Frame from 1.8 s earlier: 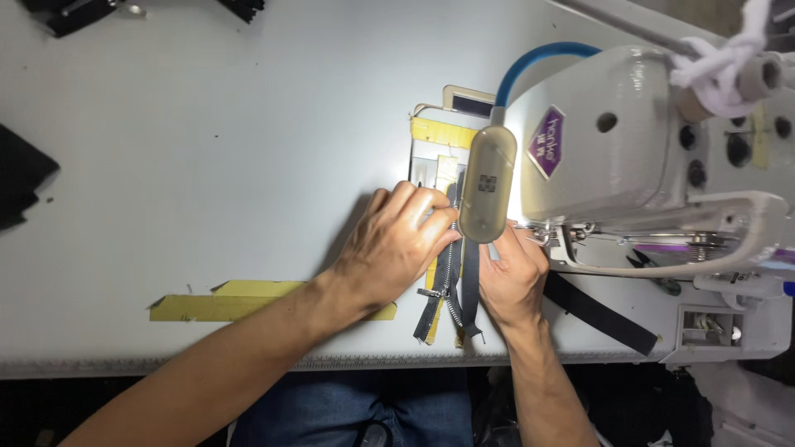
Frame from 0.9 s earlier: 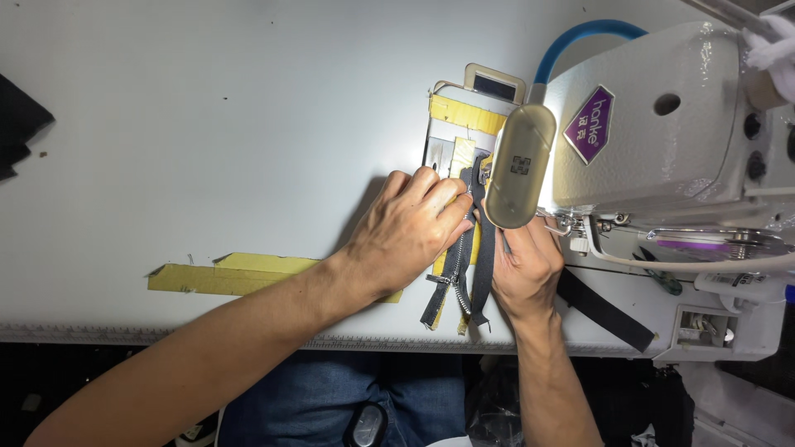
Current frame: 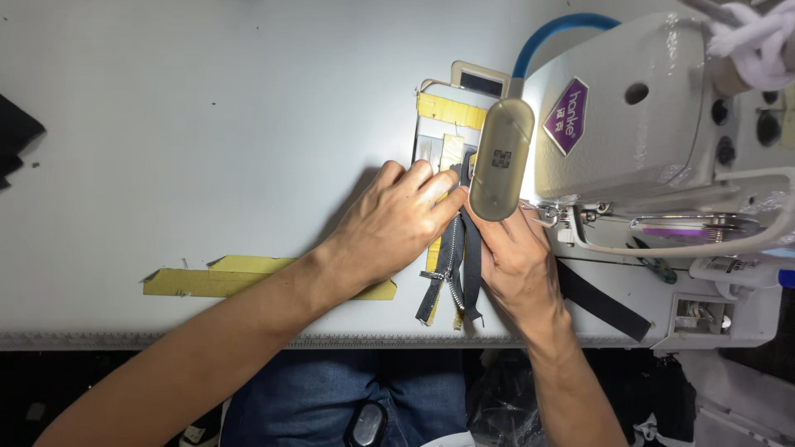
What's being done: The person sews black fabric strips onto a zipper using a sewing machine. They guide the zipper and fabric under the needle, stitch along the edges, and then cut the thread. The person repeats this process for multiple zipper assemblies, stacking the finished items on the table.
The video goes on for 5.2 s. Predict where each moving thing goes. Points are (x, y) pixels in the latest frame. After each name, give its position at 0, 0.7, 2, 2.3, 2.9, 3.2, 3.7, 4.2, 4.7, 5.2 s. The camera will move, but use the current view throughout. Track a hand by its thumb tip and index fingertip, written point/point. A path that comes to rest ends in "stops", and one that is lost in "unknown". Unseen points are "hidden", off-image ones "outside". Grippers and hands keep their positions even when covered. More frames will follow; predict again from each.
black metal-toothed zipper with fabric strip: (456, 241) (459, 220) (467, 219) (459, 245) (456, 216) (459, 219) (462, 224) (462, 203) (464, 206) (452, 188)
left hand: (454, 216)/(465, 197) (453, 204)/(457, 178) (464, 251)/(463, 231) (450, 236)/(469, 224) (453, 237)/(450, 226) (449, 210)/(454, 204) (442, 215)/(462, 198) (460, 204)/(466, 180) (460, 235)/(462, 211) (446, 208)/(447, 206)
right hand: (480, 224)/(463, 204) (482, 216)/(467, 196) (461, 279)/(461, 265) (457, 283)/(459, 266) (464, 251)/(465, 219) (467, 252)/(466, 218) (472, 251)/(474, 229) (473, 240)/(477, 225) (499, 253)/(504, 218) (470, 240)/(469, 214)

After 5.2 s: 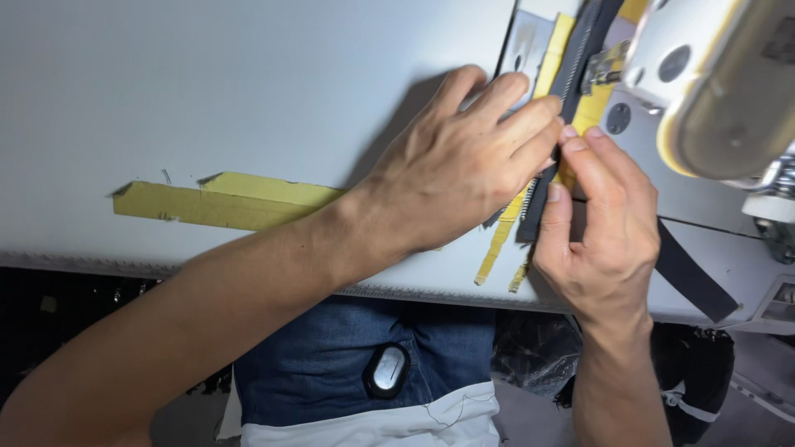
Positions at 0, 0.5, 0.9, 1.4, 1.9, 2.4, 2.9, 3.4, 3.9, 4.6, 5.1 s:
black metal-toothed zipper with fabric strip: (562, 106) (580, 126) (597, 152) (595, 146) (563, 142) (566, 127) (568, 113) (585, 87) (586, 56) (586, 94) (557, 143)
left hand: (549, 137)/(546, 134) (560, 153)/(571, 129) (572, 158)/(596, 136) (566, 176)/(593, 142) (547, 166)/(563, 145) (536, 155)/(558, 129) (540, 151)/(557, 131) (551, 128)/(559, 114) (567, 127)/(573, 82) (535, 125)/(533, 142) (605, 69)/(595, 60)
right hand: (567, 189)/(577, 150) (586, 212)/(594, 179) (571, 233)/(609, 214) (577, 214)/(591, 186) (550, 219)/(556, 193) (561, 211)/(559, 189) (564, 212)/(568, 203) (568, 185)/(564, 160) (565, 172)/(562, 136) (547, 202)/(571, 178) (562, 216)/(545, 196)

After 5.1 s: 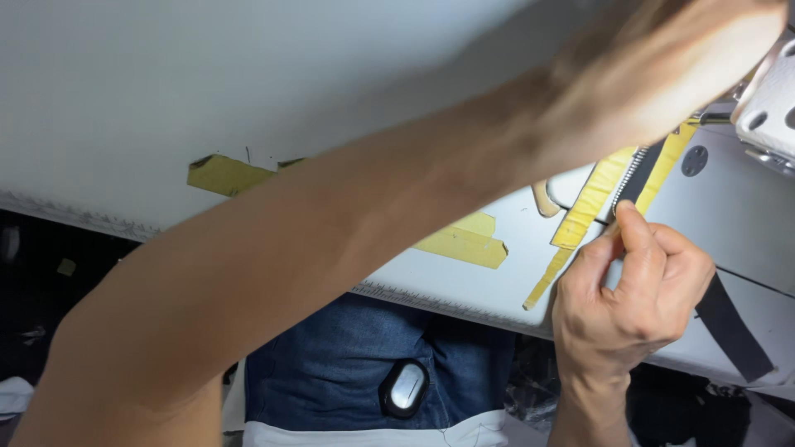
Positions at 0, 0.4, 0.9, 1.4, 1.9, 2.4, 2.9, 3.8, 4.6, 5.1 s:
black metal-toothed zipper with fabric strip: (650, 159) (679, 95) (671, 108) (660, 113) (666, 118) (669, 184) (696, 141) outside (759, 20) outside
left hand: (719, 87)/(716, 75) outside (682, 45)/(650, 58) (655, 81)/(633, 64) (646, 38)/(637, 40) (658, 170)/(672, 172) (635, 180)/(688, 168) (647, 146)/(663, 139) (656, 189)/(639, 174) (621, 145)/(670, 108)
right hand: (638, 236)/(627, 212) (635, 231)/(633, 211) (617, 239)/(629, 220) (613, 239)/(615, 221) (626, 234)/(622, 223) (632, 246)/(642, 214) (618, 267)/(632, 211) (650, 238)/(656, 193) (677, 223)/(680, 198) (696, 182)/(707, 130)

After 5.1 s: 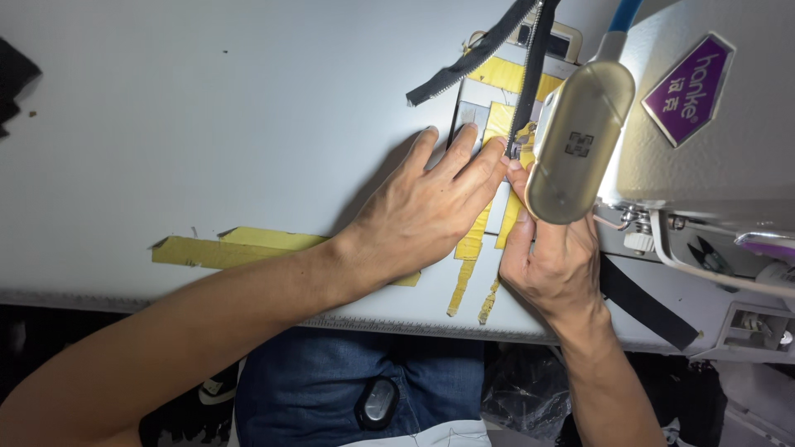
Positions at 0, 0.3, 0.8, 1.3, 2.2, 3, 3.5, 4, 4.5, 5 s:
black metal-toothed zipper with fabric strip: (528, 68) (527, 57) (529, 12) (330, 182) (456, 249) (460, 262) (466, 266) (476, 252) (465, 256) (465, 256)
black fabric strip: (643, 305) (643, 305) (630, 301) (674, 272) (674, 272) (674, 272) (674, 272) (695, 292) (527, 414) (489, 360)
left hand: (473, 195)/(501, 163) (473, 187)/(495, 159) (547, 90)/(519, 45) (299, 195)/(331, 182) (449, 267)/(450, 224) (480, 294)/(469, 244) (505, 339)/(493, 297) (500, 348)/(504, 301) (543, 443)/(531, 336) (440, 428)/(433, 400)
right hand: (534, 212)/(525, 177) (530, 220)/(515, 194) (605, 297)/(602, 287) (587, 277)/(592, 264) (515, 244)/(532, 227) (496, 244)/(510, 231) (504, 254)/(502, 235) (651, 288)/(665, 265) (560, 434)/(536, 397) (576, 444)/(561, 420)

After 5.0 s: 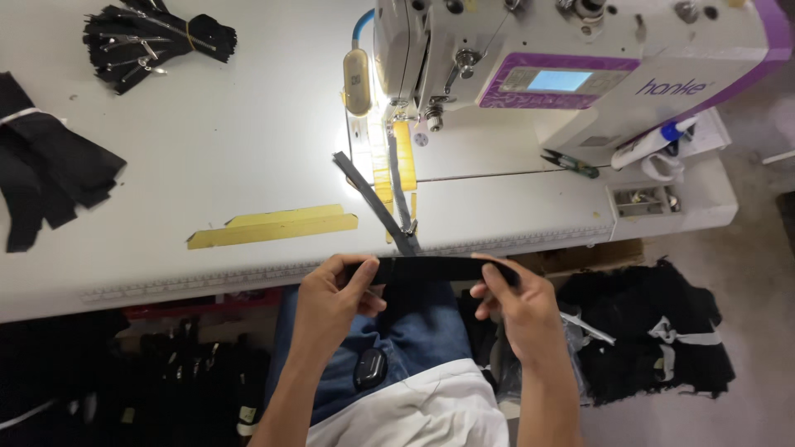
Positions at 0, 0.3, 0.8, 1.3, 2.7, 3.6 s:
black fabric strip: (432, 268) (384, 254) (394, 229) (412, 251) (434, 293) (488, 317)
left hand: (375, 270)/(375, 269) (327, 266)/(336, 253) (321, 219)/(333, 210) (333, 250)/(336, 235) (387, 240)/(373, 218) (430, 319)/(429, 280)
right hand: (488, 275)/(478, 270) (447, 243)/(432, 231) (454, 215)/(446, 207) (483, 239)/(479, 229) (484, 329)/(497, 324) unknown

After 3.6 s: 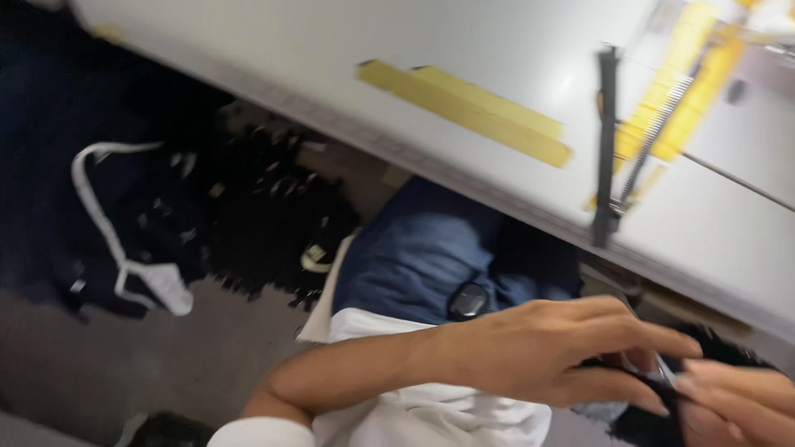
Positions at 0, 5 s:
black fabric strip: (665, 395) (644, 395)
left hand: (652, 406)/(694, 364) (542, 336)/(535, 332)

